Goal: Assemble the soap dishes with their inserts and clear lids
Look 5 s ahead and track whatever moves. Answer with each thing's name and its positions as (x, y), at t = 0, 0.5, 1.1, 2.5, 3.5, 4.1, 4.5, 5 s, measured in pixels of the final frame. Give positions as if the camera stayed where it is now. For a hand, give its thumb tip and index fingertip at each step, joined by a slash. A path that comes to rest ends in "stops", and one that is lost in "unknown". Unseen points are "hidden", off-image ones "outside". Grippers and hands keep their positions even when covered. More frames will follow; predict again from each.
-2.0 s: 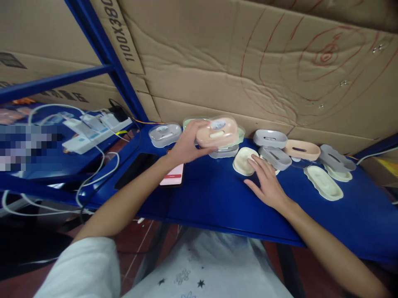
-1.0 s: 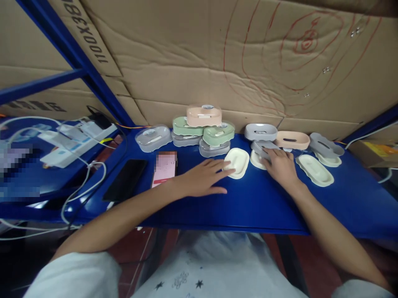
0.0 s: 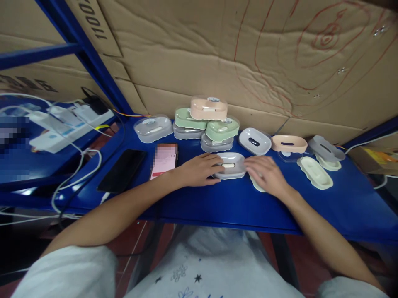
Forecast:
gray slotted soap dish insert: (229, 165) (230, 165) (230, 171) (229, 168) (227, 171) (227, 169) (211, 165) (199, 160)
clear lid with sticker: hidden hidden (264, 139) (245, 162) (227, 165) (225, 165) (209, 160) (201, 157)
gray slotted soap dish insert: (254, 141) (254, 141) (254, 141) (254, 141) (254, 141) (254, 141) (254, 141) (245, 145)
left hand: (219, 180)/(224, 171) (218, 178)/(224, 172) (222, 186)/(221, 177) (221, 180)/(225, 151) (219, 178)/(226, 159) (219, 180)/(225, 158) (201, 171)/(205, 155) (207, 175)/(225, 177)
right hand: (250, 169)/(242, 165) (264, 150)/(266, 137) (264, 146)/(265, 135) (253, 171)/(252, 158) (239, 183)/(232, 167) (238, 183)/(229, 168) (262, 156)/(254, 145) (246, 162)/(250, 152)

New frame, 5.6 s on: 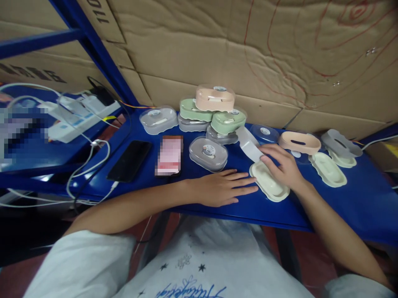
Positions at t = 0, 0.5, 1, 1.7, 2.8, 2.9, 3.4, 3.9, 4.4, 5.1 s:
cream soap dish tray: (269, 181) (266, 189) (244, 177) (247, 185) hidden hidden hidden hidden hidden hidden
gray slotted soap dish insert: (250, 144) (242, 156) (253, 152) (245, 171) (247, 172) (246, 171) (241, 167) (266, 140) (265, 132) (265, 132)
clear lid with sticker: (266, 133) (266, 133) (266, 133) (266, 133) (260, 148) (260, 151) (242, 161) (267, 135) (266, 127) (266, 127)
peach slotted soap dish insert: (300, 142) (300, 142) (300, 142) (300, 142) (300, 142) (300, 142) (300, 142) (300, 142) (284, 149) (245, 160)
clear lid with sticker: (298, 156) (298, 156) (298, 156) (298, 156) (298, 156) (298, 156) (298, 156) hidden hidden (267, 166)
left hand: (237, 201)/(258, 193) (238, 201)/(254, 191) (233, 184)/(237, 185) (235, 183)/(239, 179) (233, 181)/(235, 180) (233, 180)/(234, 179) (232, 177)/(238, 170) (233, 176)/(236, 171) (233, 179)/(238, 173) (233, 176)/(240, 173)
right hand: (263, 159)/(257, 152) (254, 163)/(251, 161) (259, 172)/(254, 160) (260, 192)/(250, 182) (261, 158)/(261, 143) (262, 162)/(258, 146) (247, 179)/(238, 162) (269, 152)/(267, 135) (283, 156)/(281, 150) (272, 175)/(268, 167)

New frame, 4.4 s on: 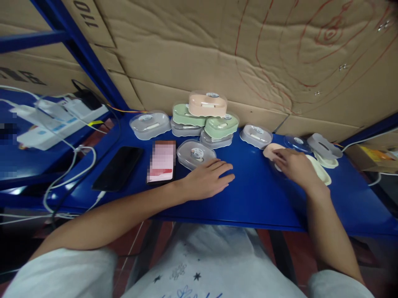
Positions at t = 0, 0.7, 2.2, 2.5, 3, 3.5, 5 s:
peach slotted soap dish insert: (275, 152) (238, 165) (235, 157) (239, 159) (238, 165) (242, 173) (243, 175)
cream soap dish tray: (320, 171) (320, 171) (238, 171) (239, 172) (236, 177) hidden hidden
clear lid with sticker: hidden (260, 169) (277, 158) (277, 158) (277, 158) (271, 155) (244, 168)
left hand: (227, 183)/(232, 177) (227, 180)/(234, 176) (221, 169)/(231, 166) (224, 176)/(232, 166) (223, 174)/(228, 171) (228, 184)/(228, 184) (226, 183)/(230, 176)
right hand: (274, 159)/(272, 153) (265, 177)/(260, 170) (244, 176)/(238, 154) (251, 173)/(244, 161) (246, 180)/(236, 168) (275, 160)/(278, 136) (256, 172)/(257, 162)

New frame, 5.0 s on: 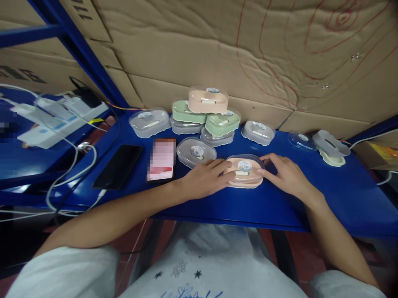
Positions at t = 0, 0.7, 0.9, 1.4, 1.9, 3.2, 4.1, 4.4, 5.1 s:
peach slotted soap dish insert: (244, 174) (246, 169) (245, 167) (262, 149) stops
clear lid with sticker: (245, 166) (246, 164) (245, 162) (264, 145) stops
gray slotted soap dish insert: (331, 143) (331, 143) (331, 143) (331, 143) (325, 143) (248, 158) (244, 169) (243, 169) (245, 172)
cream soap dish tray: (333, 159) (333, 159) (333, 159) (333, 159) hidden hidden (241, 184) (241, 184) hidden
clear lid with sticker: (302, 142) (302, 142) (302, 142) (300, 143) (288, 153) (288, 153) (287, 152) stops
left hand: (227, 181)/(231, 175) (227, 178)/(235, 170) (227, 179)/(236, 167) (228, 181)/(236, 171) (228, 185)/(232, 178) (229, 174)/(237, 168) (227, 183)/(231, 178) (227, 182)/(231, 178) (226, 183)/(230, 182)
right hand: (258, 170)/(259, 160) (251, 185)/(244, 158) (250, 182)/(244, 157) (292, 148)/(296, 138) (321, 148)/(323, 145) unknown

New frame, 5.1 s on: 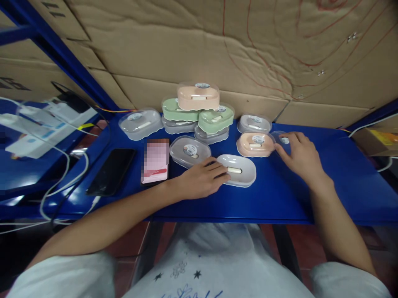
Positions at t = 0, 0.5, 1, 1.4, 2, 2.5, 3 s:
gray slotted soap dish insert: (190, 153) (190, 153) (190, 153) (190, 153) (192, 156) (222, 170) (221, 172)
clear lid with sticker: (190, 149) (190, 149) (190, 149) (190, 149) (189, 147) (220, 162) (214, 150)
gray slotted soap dish insert: (236, 170) (239, 176) (240, 176) (238, 172) (279, 176) (285, 149) (282, 147)
clear lid with sticker: (284, 142) (285, 136) (238, 168) (237, 166) (279, 168) (280, 132) (282, 130)
left hand: (222, 181)/(227, 180) (225, 186)/(226, 180) (225, 185)/(230, 176) (223, 180)/(231, 173) (211, 164)/(207, 157) (217, 179)/(229, 168) (219, 187)/(222, 177)
right hand: (274, 146)/(276, 140) (285, 145)/(288, 132) (250, 190)/(237, 169) (245, 188)/(239, 165) (290, 190)/(286, 170) (289, 139)/(286, 131) (276, 153)/(274, 145)

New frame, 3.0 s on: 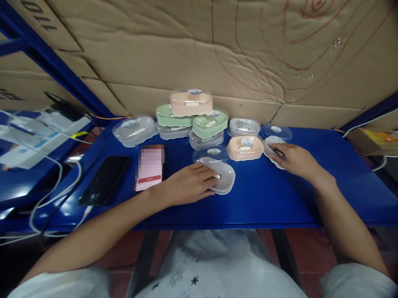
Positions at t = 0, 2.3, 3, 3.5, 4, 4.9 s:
gray slotted soap dish insert: (217, 176) (225, 162) (225, 163) (225, 164) stops
gray slotted soap dish insert: (244, 128) (244, 128) (244, 128) (244, 128) (236, 130) (273, 127)
clear lid with sticker: (245, 123) (245, 123) (240, 123) (262, 147) stops
peach slotted soap dish insert: (245, 149) (270, 143) (295, 157) stops
gray slotted soap dish insert: (277, 150) (296, 133) stops
left hand: (215, 193)/(217, 182) (215, 188)/(215, 190) (217, 188)/(214, 190) (215, 188)/(213, 190) (212, 176)/(211, 176) (196, 149)/(199, 135)
right hand: (271, 155)/(269, 147) (277, 161)/(280, 151) (243, 134)/(241, 119) (247, 124)/(242, 121) (238, 138)/(233, 134) (220, 130)/(214, 119)

